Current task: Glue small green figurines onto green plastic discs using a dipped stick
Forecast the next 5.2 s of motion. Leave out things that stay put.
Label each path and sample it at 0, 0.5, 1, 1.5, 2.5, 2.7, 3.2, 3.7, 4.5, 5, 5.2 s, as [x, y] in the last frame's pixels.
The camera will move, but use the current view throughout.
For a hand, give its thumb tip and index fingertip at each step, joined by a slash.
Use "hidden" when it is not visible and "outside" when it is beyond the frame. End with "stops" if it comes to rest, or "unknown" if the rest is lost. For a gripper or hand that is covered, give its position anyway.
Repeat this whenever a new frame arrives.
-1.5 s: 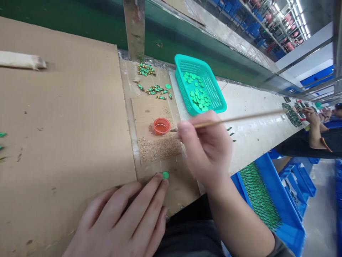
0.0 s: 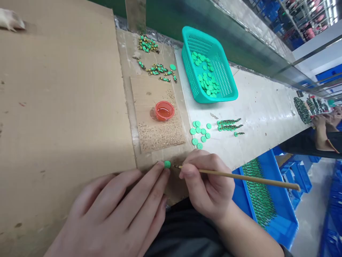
wooden glue stick with needle tip: [238, 176] [234, 179] [244, 168] [242, 164] [188, 198] [190, 198] [204, 218] hidden [278, 240] [215, 183] [225, 171]
small green figurine: hidden hidden hidden hidden hidden hidden hidden hidden [221, 256] [167, 184] [172, 171]
left hand: [159, 209]/[170, 186] [158, 212]/[167, 190] [155, 211]/[166, 192] [164, 195]/[172, 180] unknown
right hand: [185, 171]/[186, 181] [178, 172]/[182, 186] [196, 165]/[194, 175] [214, 164]/[208, 176] [172, 193]/[174, 195] [174, 192]/[174, 197] [185, 205]/[180, 212] unknown

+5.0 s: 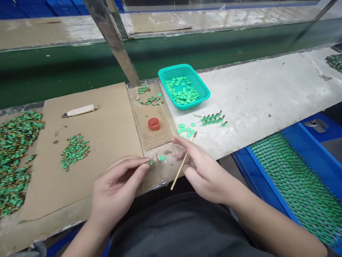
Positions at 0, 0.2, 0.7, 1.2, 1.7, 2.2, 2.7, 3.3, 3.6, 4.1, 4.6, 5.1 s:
wooden glue stick with needle tip: [184, 161] [186, 151] [183, 147] [190, 151] [198, 148] [182, 142] [176, 143] [183, 134] [177, 131] [171, 133] [181, 138] [178, 140]
small green figurine: [151, 162] [157, 157] [161, 156] [163, 157] [165, 158] hidden hidden [163, 158] [164, 158] [164, 158] [164, 158] [159, 160]
left hand: [146, 165]/[150, 166] [154, 158]/[158, 157] [158, 159]/[163, 158] [160, 159]/[164, 158] [162, 161]/[167, 158] [163, 158]/[165, 157] [162, 159]/[165, 158] stops
right hand: [184, 166]/[170, 142] [184, 153]/[169, 147] [177, 156]/[177, 159] [180, 160]/[184, 166] [179, 161]/[184, 166] [160, 157]/[160, 156] [158, 157]/[158, 155] [161, 149]/[169, 157] [157, 151]/[164, 155] [156, 150]/[161, 156] [161, 155]/[165, 159] [158, 156]/[156, 151]

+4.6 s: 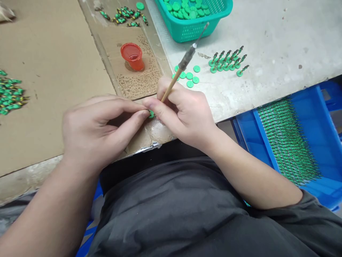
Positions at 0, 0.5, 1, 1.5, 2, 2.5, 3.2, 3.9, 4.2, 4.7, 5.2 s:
wooden glue stick with needle tip: [178, 74] [171, 82] [155, 94] [203, 98] [202, 104] [205, 94] [183, 95] [197, 86] [193, 90] [187, 103] [209, 97]
green plastic disc: [151, 114] [146, 115] [139, 116] [132, 117] [133, 135] [159, 120] [161, 122] stops
small green figurine: [150, 112] [141, 111] [130, 110] [113, 109] [107, 119] [157, 116] [158, 118] stops
left hand: [147, 110]/[146, 112] [148, 111]/[149, 112] [143, 112]/[147, 117] [113, 101]/[111, 105] [100, 95]/[123, 115] [154, 123]/[160, 112] [155, 120]/[157, 122] [158, 121]/[156, 120] [159, 121]/[157, 119] [156, 119]/[157, 121] [155, 122]/[159, 119]
right hand: [141, 97]/[150, 111] [138, 104]/[137, 100] [130, 107]/[135, 111] [167, 108]/[182, 125] [168, 108]/[177, 126] [173, 109]/[177, 115] [153, 110]/[164, 122] [158, 101]/[176, 118] [154, 105]/[171, 122] [152, 116]/[166, 126] [168, 109]/[181, 124]

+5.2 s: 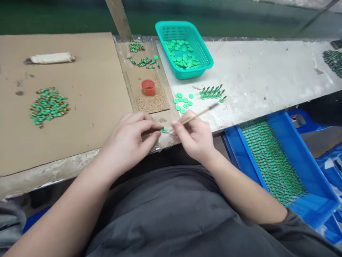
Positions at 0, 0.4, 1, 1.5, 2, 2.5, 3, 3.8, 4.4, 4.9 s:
wooden glue stick with needle tip: [197, 116] [240, 157] [256, 147] [261, 141] [242, 145] [182, 147] [81, 169] outside outside [69, 244]
green plastic disc: [164, 131] [164, 130] [215, 107] hidden hidden hidden hidden hidden hidden hidden
small green figurine: [162, 130] [161, 127] [214, 102] hidden hidden hidden hidden hidden hidden hidden
blade with white wrapped handle: [50, 59] [50, 59] [50, 59] [50, 59] [50, 59] [50, 59] [50, 59] [120, 177] [118, 196] [118, 197]
left hand: [160, 131]/[162, 129] [163, 130]/[159, 124] [219, 101]/[210, 104] [224, 91]/[218, 96] [262, 133]/[243, 133] [209, 123]/[188, 136] [59, 164]/[101, 168] outside/[62, 230] [51, 229]/[86, 236] [59, 235]/[90, 243]
right hand: [171, 121]/[178, 132] [216, 155]/[214, 165] [244, 143]/[239, 153] [250, 136]/[247, 147] [225, 148]/[225, 156] [215, 139]/[211, 156] [118, 92]/[106, 85] [72, 200]/[84, 199] [87, 219]/[90, 208] [91, 218]/[100, 209]

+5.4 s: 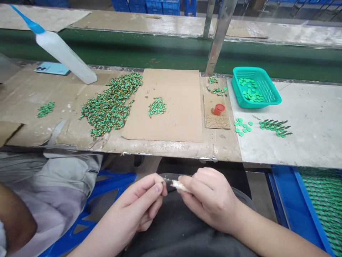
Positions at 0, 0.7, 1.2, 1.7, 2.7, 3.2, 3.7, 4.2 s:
wooden glue stick with needle tip: [160, 188] [162, 183] [164, 185] [164, 186] [165, 185] [165, 184] [161, 182] [148, 190]
blade with white wrapped handle: [181, 186] [180, 186] [185, 180] [185, 178] [181, 185] [183, 185] [190, 144] [174, 85]
left hand: [162, 185]/[162, 200] [164, 184]/[160, 200] [167, 184]/[161, 199] [170, 184]/[160, 197] [174, 183]/[162, 197] [174, 183]/[162, 196] [171, 177]/[159, 192] [158, 155]/[161, 158]
right hand: [181, 186]/[178, 186] [180, 186]/[179, 188] [184, 181]/[182, 186] [186, 180]/[184, 186] [183, 185]/[182, 187] [186, 187]/[182, 186] [192, 143]/[188, 149] [182, 62]/[178, 83]

